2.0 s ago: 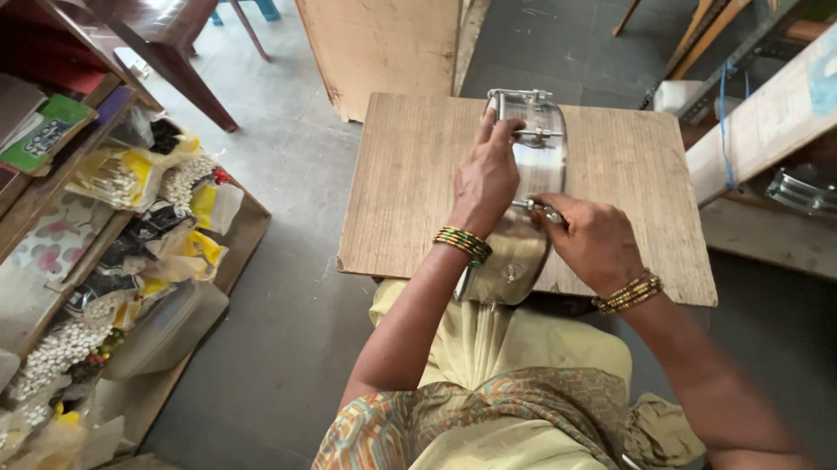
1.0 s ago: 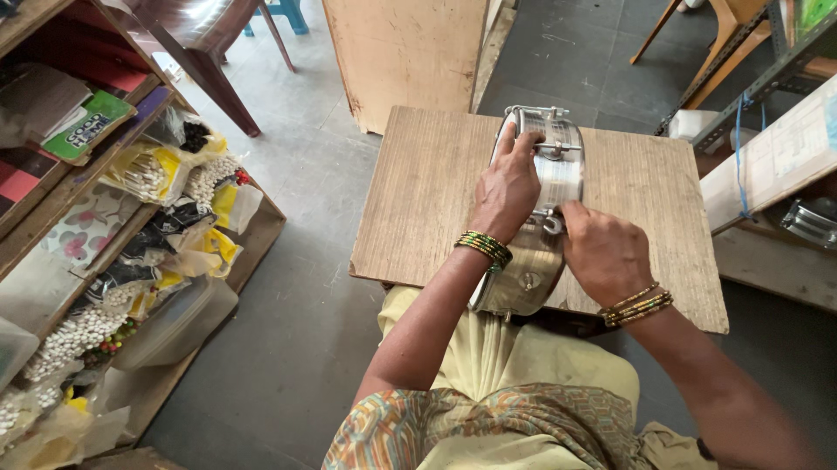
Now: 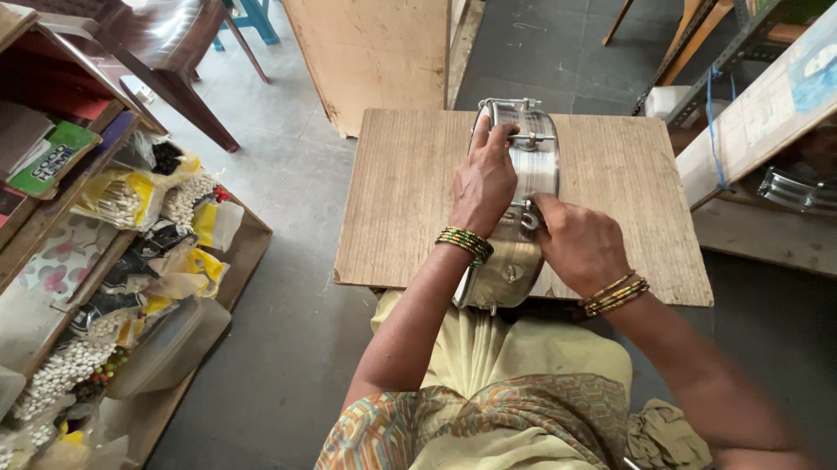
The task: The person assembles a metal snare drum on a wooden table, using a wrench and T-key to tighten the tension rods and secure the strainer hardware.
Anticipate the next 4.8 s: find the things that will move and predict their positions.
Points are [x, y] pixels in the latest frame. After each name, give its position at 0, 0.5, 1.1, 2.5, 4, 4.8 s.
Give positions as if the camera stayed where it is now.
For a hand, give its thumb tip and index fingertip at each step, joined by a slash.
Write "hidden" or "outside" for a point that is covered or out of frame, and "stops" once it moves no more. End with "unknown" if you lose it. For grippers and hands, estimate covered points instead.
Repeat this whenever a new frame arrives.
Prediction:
steel open-ended wrench: [531, 219] [531, 216] [526, 231] [547, 194] [531, 196] [528, 195]
left hand: [504, 148]/[512, 128] [506, 147]/[513, 131] [501, 144]/[511, 127] [498, 143]/[507, 127] [496, 139]/[505, 124] [490, 138]/[497, 121]
right hand: [535, 227]/[542, 202] [541, 226]/[545, 201] [542, 242]/[543, 182] [534, 196]/[542, 190] [548, 204]/[537, 185] [548, 202]/[535, 189]

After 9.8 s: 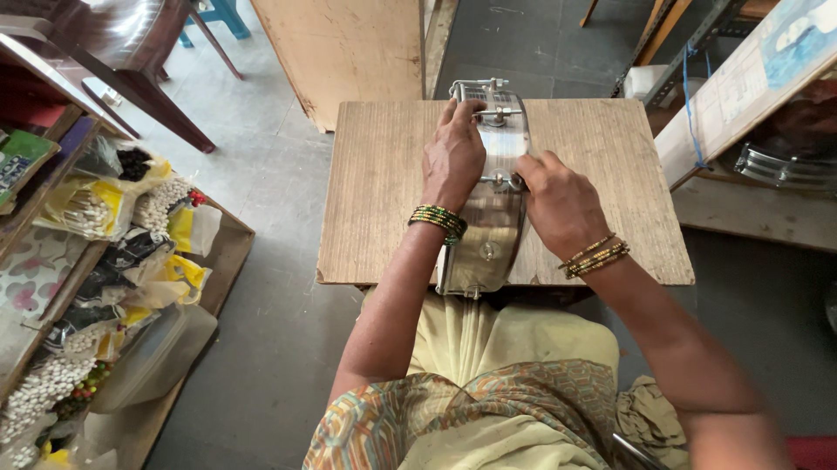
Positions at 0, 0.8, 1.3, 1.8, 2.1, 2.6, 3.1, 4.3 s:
steel open-ended wrench: [518, 180] [511, 181] [517, 189] [508, 187] [550, 182] [572, 228] [535, 188] [456, 141]
left hand: [471, 122]/[479, 105] [469, 120]/[478, 105] [466, 125]/[477, 108] [461, 124]/[470, 109] [450, 127]/[458, 110] [450, 136]/[458, 117] [445, 137]/[454, 114] [424, 151]/[428, 149]
right hand: [534, 189]/[521, 169] [530, 184]/[525, 169] [510, 195]/[511, 180] [522, 190]/[510, 175] [542, 190]/[546, 180] [571, 234]/[571, 231] [509, 186]/[509, 160] [450, 132]/[464, 110]

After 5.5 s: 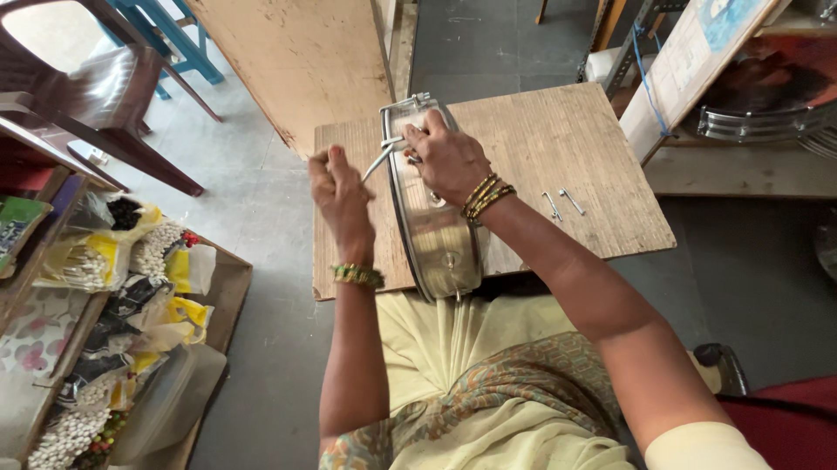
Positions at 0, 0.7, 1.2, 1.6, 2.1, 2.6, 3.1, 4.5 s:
metal snare drum: [438, 202] [438, 206] [444, 197] [451, 190] [455, 191] [452, 195] [448, 205] [441, 200]
steel open-ended wrench: [413, 155] [452, 130] [516, 205] [541, 235] [549, 216] [541, 232] [542, 155] [452, 177]
hooked metal tension rod: [375, 163] [425, 136] [569, 223] [559, 197] stops
left hand: [337, 147]/[348, 156] [387, 109]/[388, 112] [454, 182]/[432, 173] [456, 175]/[433, 170] [449, 179]/[431, 174] [431, 159]/[426, 176] [435, 172]/[432, 183] [443, 185]/[426, 182]
right hand: [417, 155]/[408, 128] [428, 128]/[419, 136] [568, 210]/[571, 231] [539, 227]/[547, 229] [542, 214]/[549, 213] [540, 222]/[540, 223] [553, 122]/[546, 124] [452, 178]/[454, 164]

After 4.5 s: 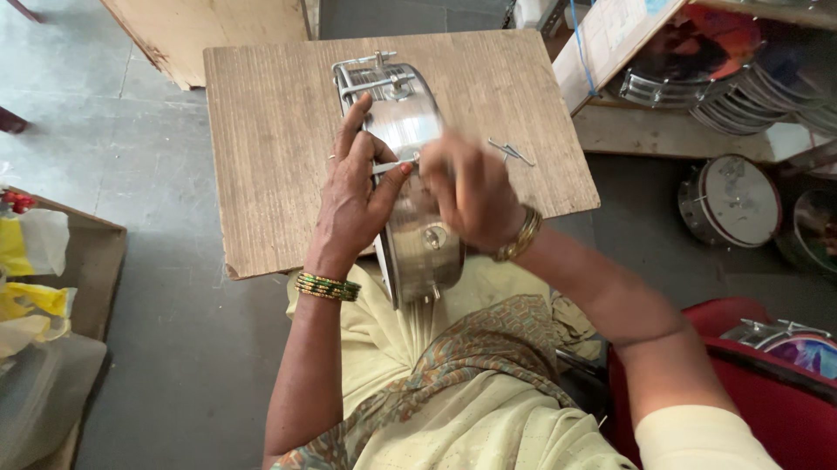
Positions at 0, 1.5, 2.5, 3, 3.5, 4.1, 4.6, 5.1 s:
steel open-ended wrench: [432, 163] [470, 184] [434, 181] [443, 98] [416, 104] [502, 151] [419, 102] [452, 195]
right hand: [429, 164]/[438, 148] [468, 195]/[470, 204] [426, 210]/[424, 214] [436, 48]/[425, 38] [392, 66]/[385, 67] [510, 148]/[507, 132] [400, 64]/[389, 65] [462, 226]/[459, 233]

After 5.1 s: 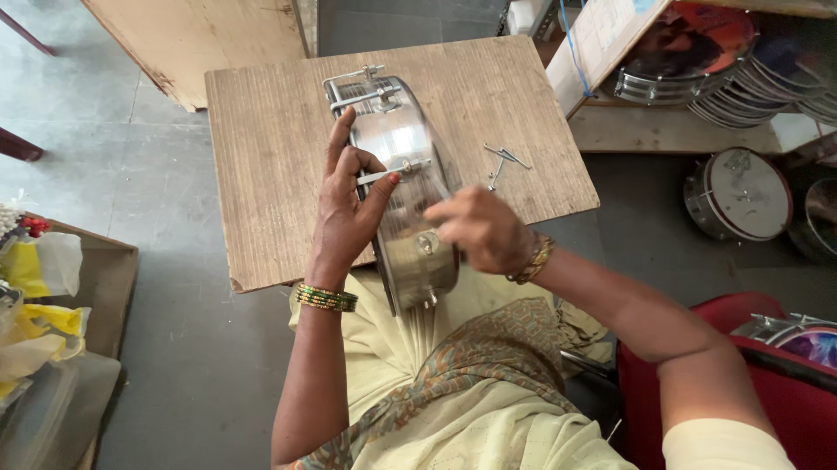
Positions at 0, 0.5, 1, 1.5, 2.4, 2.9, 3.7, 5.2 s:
steel open-ended wrench: [441, 196] [413, 105] [410, 111] [472, 163] [428, 198] [498, 146] [403, 167] [416, 167]
left hand: [396, 173]/[378, 172] [396, 176]/[376, 175] [397, 178]/[377, 178] [393, 176]/[377, 174] [392, 179]/[376, 175] [388, 195]/[349, 165] [371, 199]/[340, 184] [370, 193]/[345, 172]
right hand: [452, 226]/[449, 233] [395, 69]/[383, 63] [388, 77]/[380, 74] [479, 161]/[478, 150] [430, 234]/[426, 229] [470, 145]/[473, 152] [404, 178]/[412, 155] [409, 171]/[413, 153]

